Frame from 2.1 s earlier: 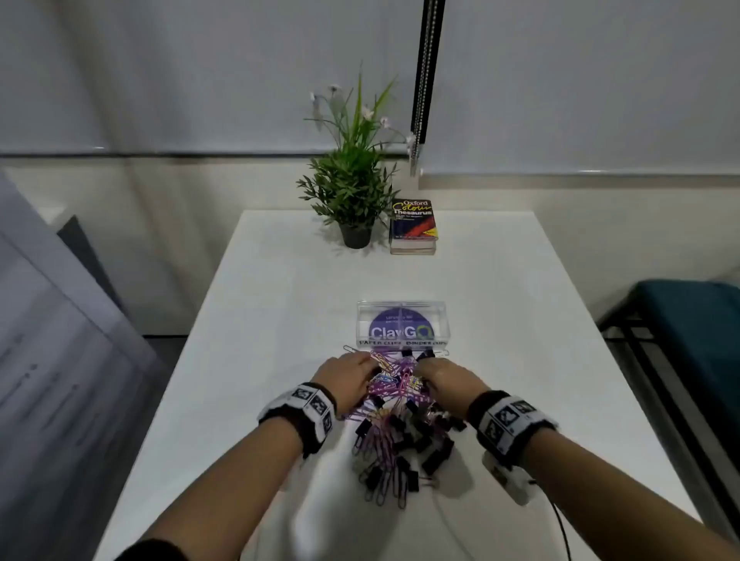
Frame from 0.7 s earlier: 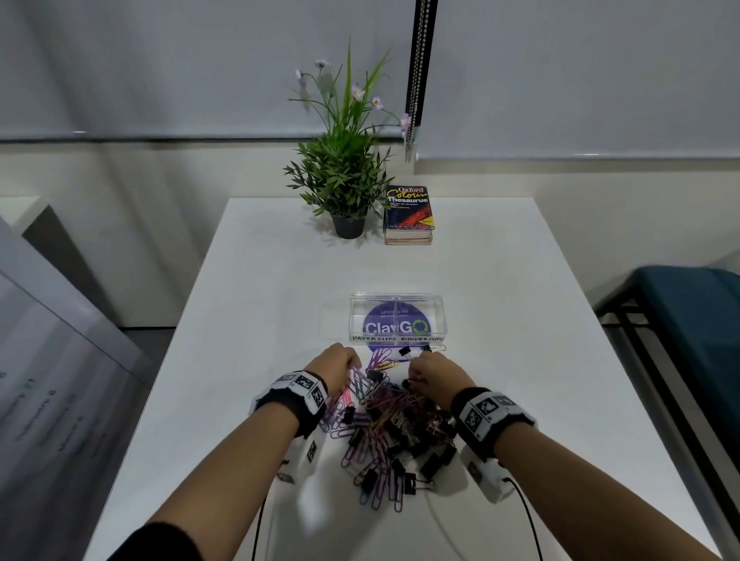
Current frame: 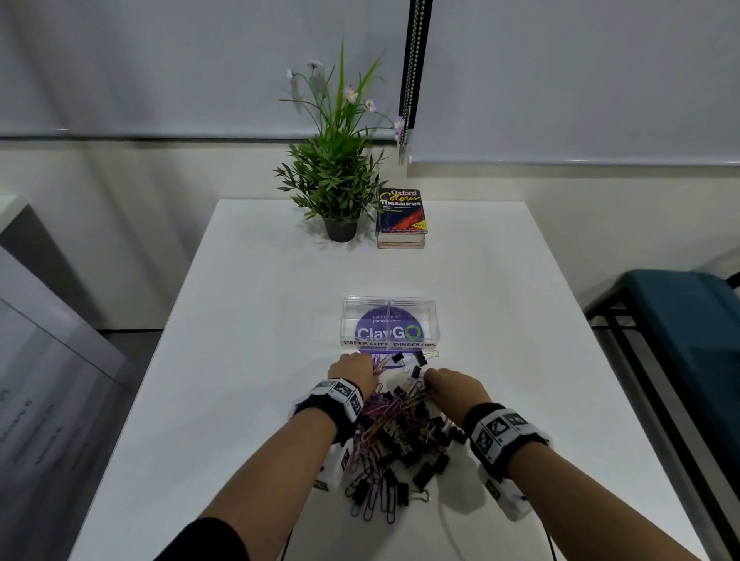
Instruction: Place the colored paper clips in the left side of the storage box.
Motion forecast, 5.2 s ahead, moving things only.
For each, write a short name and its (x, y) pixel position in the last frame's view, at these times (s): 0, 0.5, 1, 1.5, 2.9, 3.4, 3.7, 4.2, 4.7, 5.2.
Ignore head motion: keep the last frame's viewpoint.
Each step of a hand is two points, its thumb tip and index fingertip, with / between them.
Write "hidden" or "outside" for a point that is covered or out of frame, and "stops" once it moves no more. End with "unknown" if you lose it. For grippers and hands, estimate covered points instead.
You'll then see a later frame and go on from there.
first bunch of colored paper clips: (349, 367) (354, 354) (342, 387) (342, 399) (331, 394) (324, 356) (320, 333) (369, 317) (364, 326) (364, 326)
left hand: (375, 373)/(363, 365) (353, 356)/(351, 355) (337, 388)/(346, 396) (349, 407)/(341, 402) (334, 402)/(322, 408) (320, 355)/(320, 364) (318, 329)/(319, 340) (360, 311)/(364, 311) (360, 374)/(369, 355) (357, 376)/(356, 377)
right hand: (434, 386)/(430, 380) (434, 376)/(435, 374) (421, 388)/(427, 397) (407, 395)/(412, 398) (410, 402)/(412, 401) (411, 358)/(419, 363) (369, 311)/(367, 309) (395, 326)/(399, 336) (397, 403)/(388, 400) (407, 442)/(404, 427)

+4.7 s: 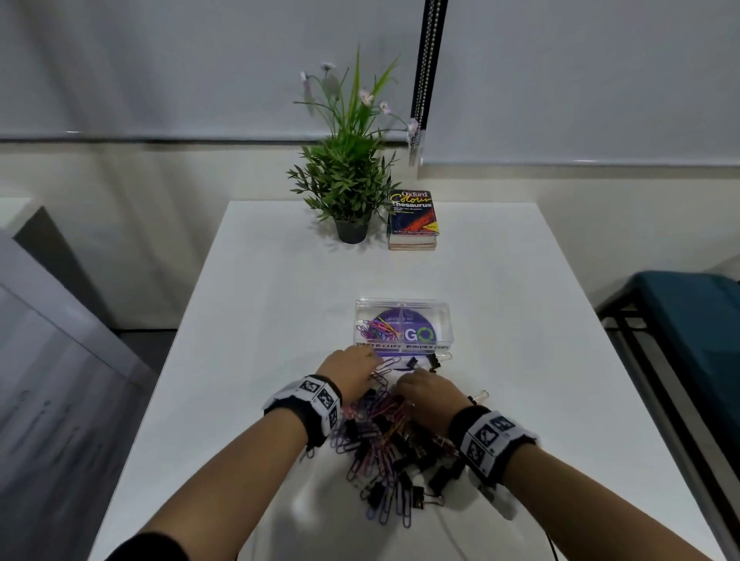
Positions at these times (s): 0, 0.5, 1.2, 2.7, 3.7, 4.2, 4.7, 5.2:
bunch of pink and purple paper clips: hidden hidden hidden (388, 366) (383, 363) (388, 371) (405, 377) (402, 377)
left hand: (374, 376)/(382, 357) (370, 378)/(369, 379) (356, 368)/(343, 394) (359, 387)/(352, 377) (367, 365)/(348, 368) (367, 374)/(359, 371) (344, 368)/(345, 375) (310, 368)/(318, 364)
right hand: (411, 406)/(401, 403) (421, 444)/(418, 430) (413, 380)/(421, 395) (387, 395)/(390, 382) (378, 370)/(392, 358) (396, 373)/(400, 364) (409, 382)/(412, 378) (398, 384)/(405, 392)

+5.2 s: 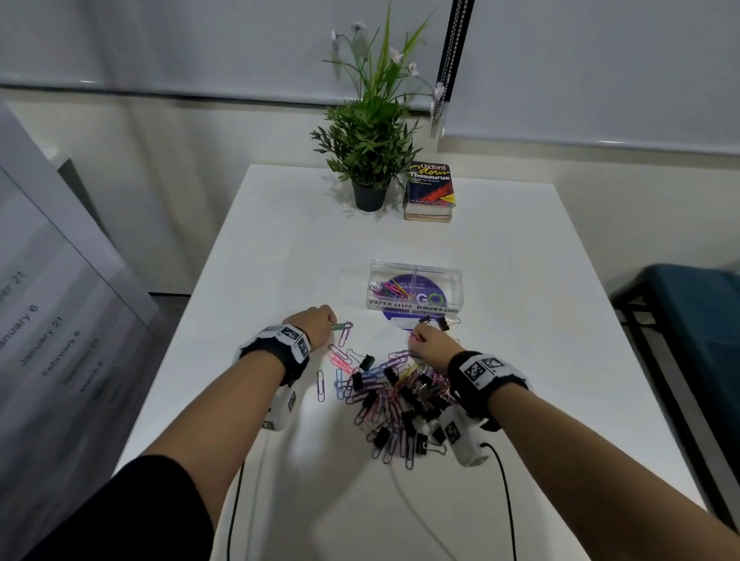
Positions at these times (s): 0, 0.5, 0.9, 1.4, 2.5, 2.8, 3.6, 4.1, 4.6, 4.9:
small bunch of green and pink paper clips: (342, 330) (353, 333) (344, 318) (353, 252) hidden hidden hidden hidden hidden hidden
bunch of pink and purple paper clips: (413, 334) (404, 354) (404, 333) (391, 265) hidden hidden hidden hidden hidden hidden
bunch of pink and blue paper clips: hidden hidden hidden hidden hidden hidden (349, 364) (343, 365) (343, 360) (338, 353)
black binder clip: (367, 362) (367, 362) (367, 362) (367, 362) (367, 362) (367, 362) (367, 362) (367, 362) (365, 355) (368, 347)
left hand: (324, 321)/(331, 320) (349, 335)/(336, 330) (339, 314)/(336, 313) (344, 247)/(351, 246) (387, 353)/(394, 333) (395, 342)/(395, 328) (335, 348)/(349, 338) (343, 364)/(341, 344) (338, 358)/(331, 350) (337, 350)/(334, 352)
right hand: (408, 341)/(415, 347) (408, 358)/(411, 350) (412, 331)/(414, 335) (403, 264)/(401, 264) (417, 369)/(402, 357) (438, 419)/(427, 395) (449, 352)/(446, 349) (432, 355)/(429, 352) (416, 359)/(415, 358) (421, 359)/(425, 361)

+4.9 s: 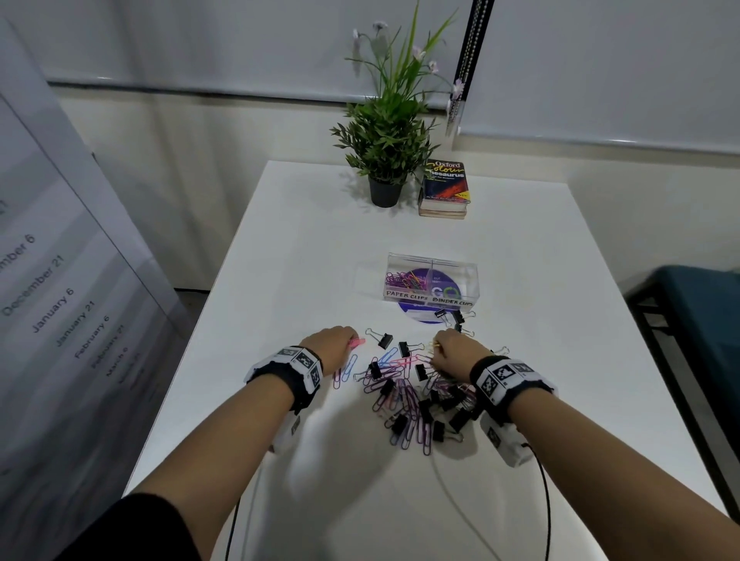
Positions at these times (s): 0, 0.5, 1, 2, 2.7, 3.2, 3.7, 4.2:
bunch of pink and blue paper clips: (356, 342) (343, 346) (327, 341) (352, 344) (372, 352) (353, 338) (379, 357) (375, 358)
black binder clip: (375, 370) (375, 370) (375, 370) (375, 370) (360, 358) (349, 348) (346, 346) (343, 343)
left hand: (356, 340)/(351, 343) (340, 337)/(324, 352) (325, 344)/(318, 353) (347, 346)/(337, 340) (373, 360)/(370, 351) (356, 355)/(355, 332) (372, 356)/(367, 347) (368, 360)/(365, 348)
right hand: (438, 350)/(442, 352) (446, 338)/(443, 347) (431, 353)/(438, 347) (441, 351)/(445, 352) (414, 354)/(419, 361) (385, 371)/(384, 344) (398, 359)/(399, 354) (402, 366)/(410, 361)

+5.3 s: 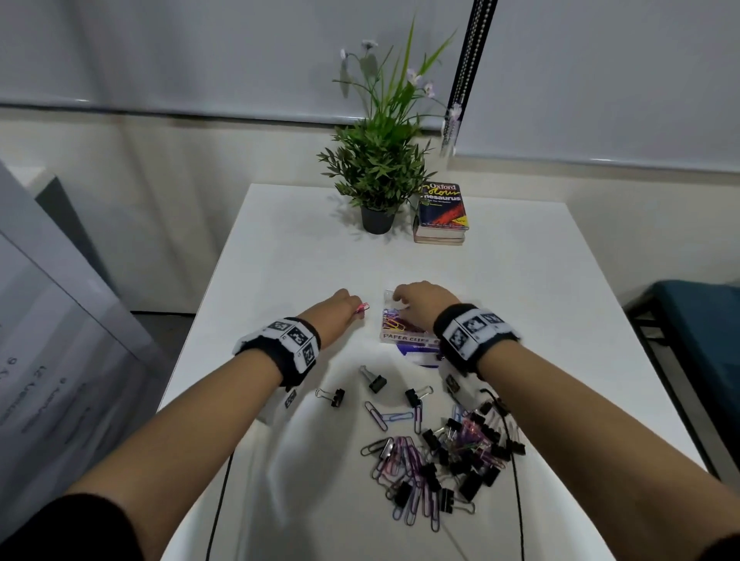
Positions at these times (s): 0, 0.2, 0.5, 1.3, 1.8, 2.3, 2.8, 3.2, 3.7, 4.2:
bunch of pink and blue paper clips: (362, 308) (408, 307) hidden hidden hidden hidden hidden hidden hidden hidden
bunch of blue and purple paper clips: hidden hidden hidden hidden (404, 427) (399, 445) (400, 452) (398, 456) (401, 448) (398, 444)
black binder clip: hidden hidden hidden (385, 447) (387, 446) (388, 445) (390, 444) (373, 420) (365, 410) (365, 410)
left hand: (360, 313)/(356, 316) (399, 304)/(397, 303) (420, 321)/(422, 307) (368, 411)/(375, 406) (404, 431)/(399, 410) (390, 419)/(399, 414) (387, 451)/(394, 431) (380, 435)/(382, 400) (415, 448)/(382, 430) (389, 443)/(375, 441)
right hand: (403, 309)/(397, 298) (445, 324)/(442, 323) (479, 405)/(470, 403) (476, 407)/(477, 413) (519, 404)/(501, 404) (486, 430)/(490, 419) (512, 435)/(498, 419) (487, 454)/(500, 456) (481, 449)/(487, 438) (483, 447)/(482, 440)

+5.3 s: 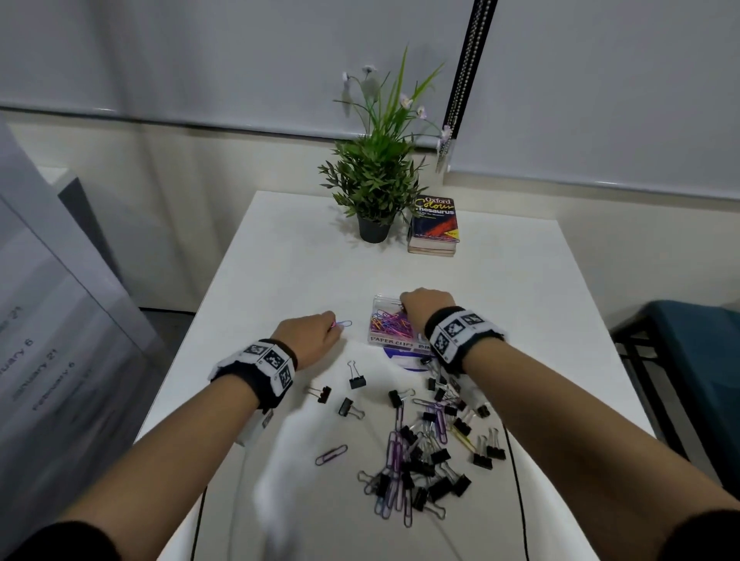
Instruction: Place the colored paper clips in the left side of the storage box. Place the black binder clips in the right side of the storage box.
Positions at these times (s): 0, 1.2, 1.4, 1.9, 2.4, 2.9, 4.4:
left hand: (337, 322)/(324, 330) (430, 416)/(435, 397) (430, 414)/(426, 398) (413, 403)/(412, 402) (414, 409)/(418, 397) (415, 395)/(414, 395) (397, 398)/(392, 405)
right hand: (411, 313)/(410, 306) (471, 397)/(470, 387) (460, 426)/(469, 415) (469, 421)/(462, 419) (452, 415)/(447, 401) (452, 402)/(449, 392) (453, 395)/(456, 395)

